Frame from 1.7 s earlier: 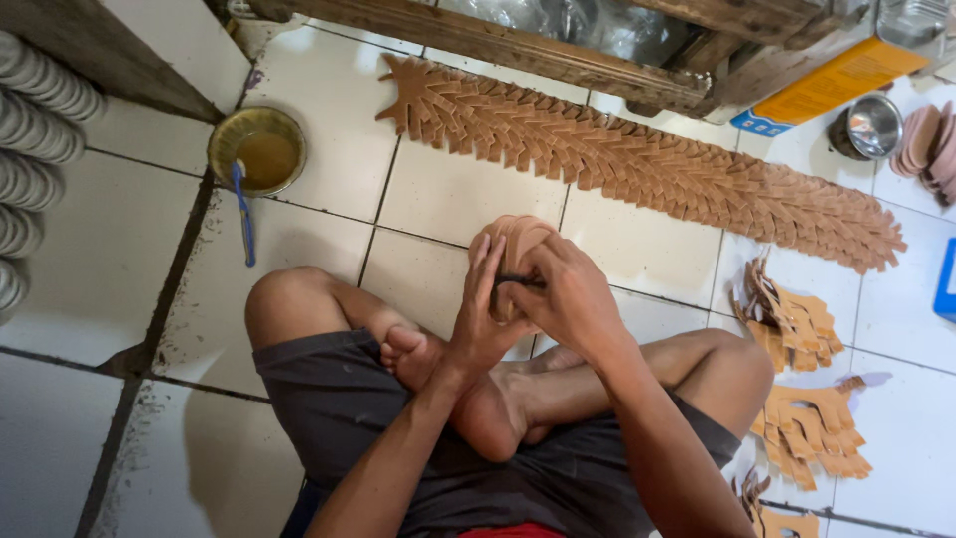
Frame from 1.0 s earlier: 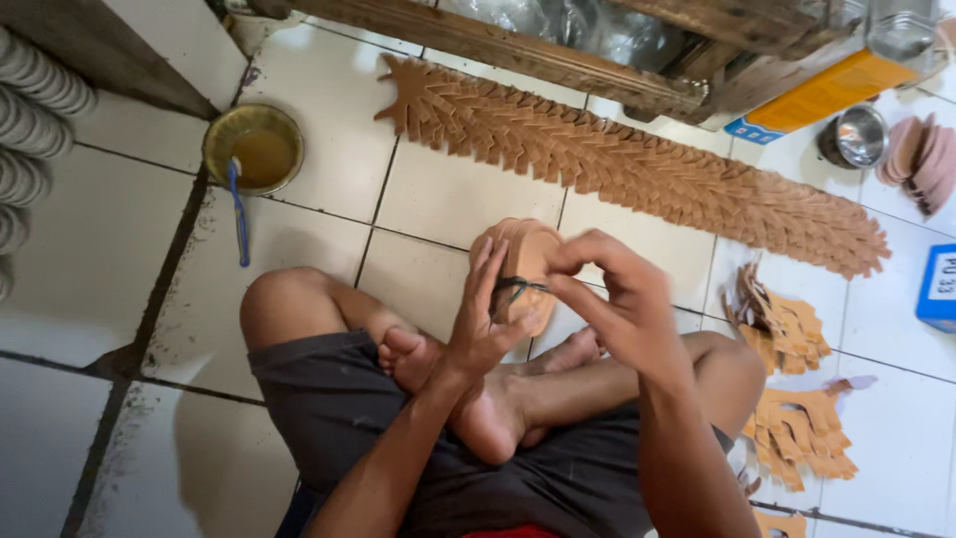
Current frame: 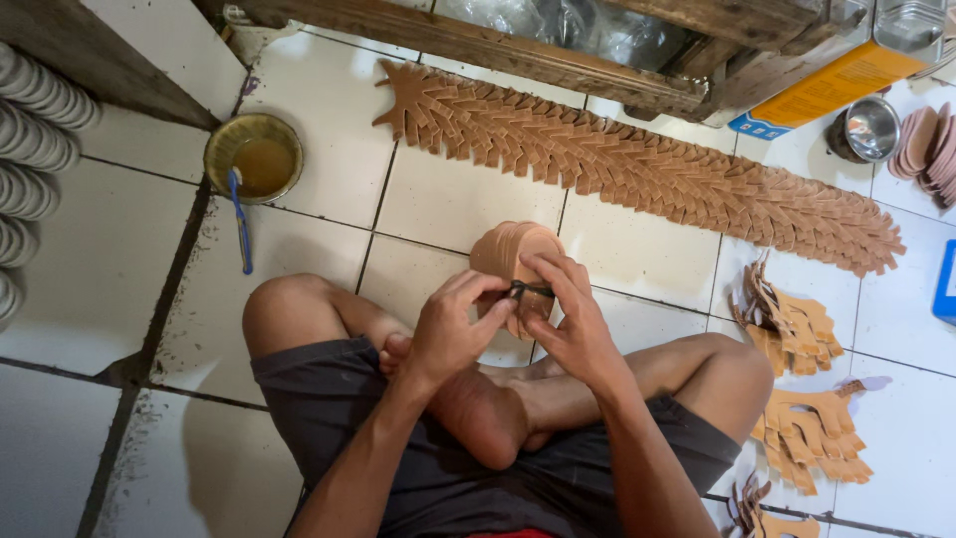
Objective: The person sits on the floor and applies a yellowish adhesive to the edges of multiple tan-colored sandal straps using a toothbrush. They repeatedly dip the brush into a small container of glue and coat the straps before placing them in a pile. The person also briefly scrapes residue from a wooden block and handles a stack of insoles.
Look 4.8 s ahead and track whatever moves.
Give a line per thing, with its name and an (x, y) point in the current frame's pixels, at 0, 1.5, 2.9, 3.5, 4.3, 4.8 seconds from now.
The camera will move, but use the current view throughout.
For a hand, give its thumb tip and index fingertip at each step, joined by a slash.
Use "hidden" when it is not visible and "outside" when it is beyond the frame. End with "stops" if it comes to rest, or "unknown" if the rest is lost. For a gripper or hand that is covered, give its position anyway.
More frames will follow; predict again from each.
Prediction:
stack of tan insoles: (518, 266) (516, 269) (514, 269) (512, 278) (502, 278) (493, 277)
black tie strap: (523, 288) (516, 288) (499, 288) (548, 317) (603, 293) (565, 309)
left hand: (506, 296)/(503, 281) (508, 305)/(493, 290) (513, 310)/(481, 236) (499, 301)/(486, 240) (496, 305)/(478, 244) (490, 305)/(472, 243)
right hand: (527, 316)/(528, 258) (526, 316)/(520, 262) (517, 295)/(518, 278) (577, 320)/(581, 303) (747, 310)/(749, 293) (528, 311)/(525, 302)

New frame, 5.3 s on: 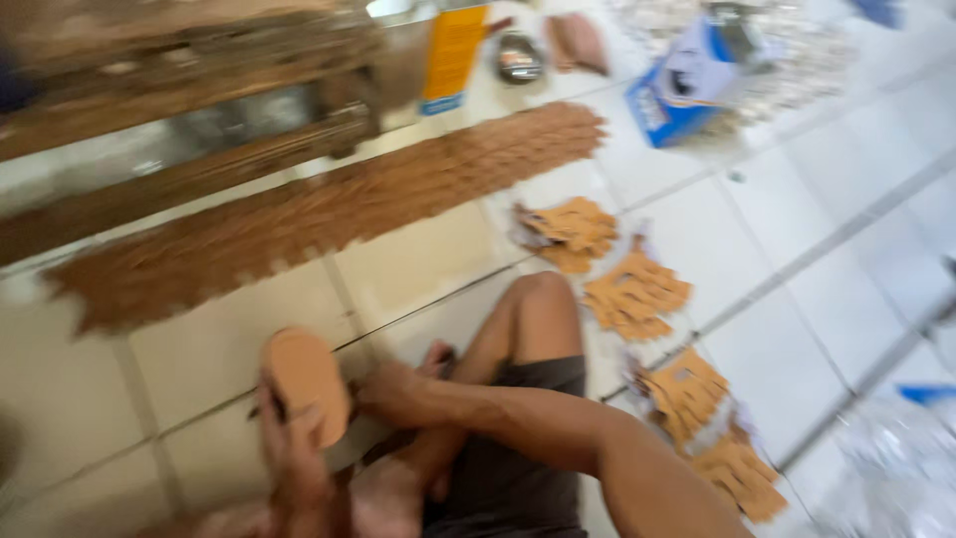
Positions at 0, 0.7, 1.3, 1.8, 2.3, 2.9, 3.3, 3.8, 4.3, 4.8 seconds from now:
stack of tan insoles: (306, 386) (306, 381) (319, 382) (339, 361) (343, 362) (249, 412) (246, 389) (233, 396) (219, 402) (221, 400)
black tie strap: (356, 395) (511, 356) (887, 319) hidden hidden hidden hidden hidden hidden hidden
tan insole: hidden hidden hidden hidden hidden hidden hidden hidden (306, 354) (334, 302)
left hand: (310, 406)/(269, 368) (310, 409)/(268, 367) (328, 410)/(285, 376) (328, 391)/(289, 363) (344, 389)/(282, 367) (187, 467)/(147, 421) (170, 391)/(140, 398) (281, 374)/(161, 375) stops
right hand: (374, 404)/(363, 393) (526, 315)/(506, 319) (707, 252)/(702, 242) (341, 347)/(339, 342) (351, 348)/(348, 339) (291, 375)/(302, 355) (299, 376)/(305, 343) (288, 387)/(285, 356) (317, 362)/(309, 342) (343, 296)/(342, 273)

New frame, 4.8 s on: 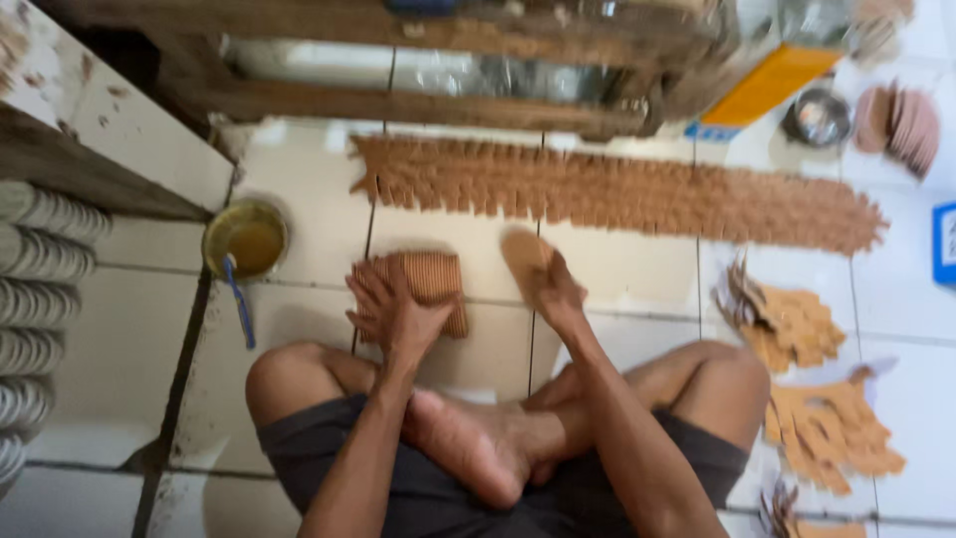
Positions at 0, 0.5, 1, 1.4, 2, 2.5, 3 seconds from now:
stack of tan insoles: (414, 290) (411, 288) (403, 289) (403, 289) (396, 290) stops
tan insole: hidden hidden hidden hidden (442, 287) (507, 263) (535, 260)
left hand: (466, 294)/(388, 245) (454, 288)/(390, 244) (452, 287)/(390, 243) (439, 280)/(389, 242) stops
right hand: (536, 261)/(542, 241) (441, 315)/(457, 285) (484, 289)/(495, 273) (435, 308)/(438, 288) (438, 305)/(440, 286) (504, 277)/(500, 253) (537, 272)/(548, 234)

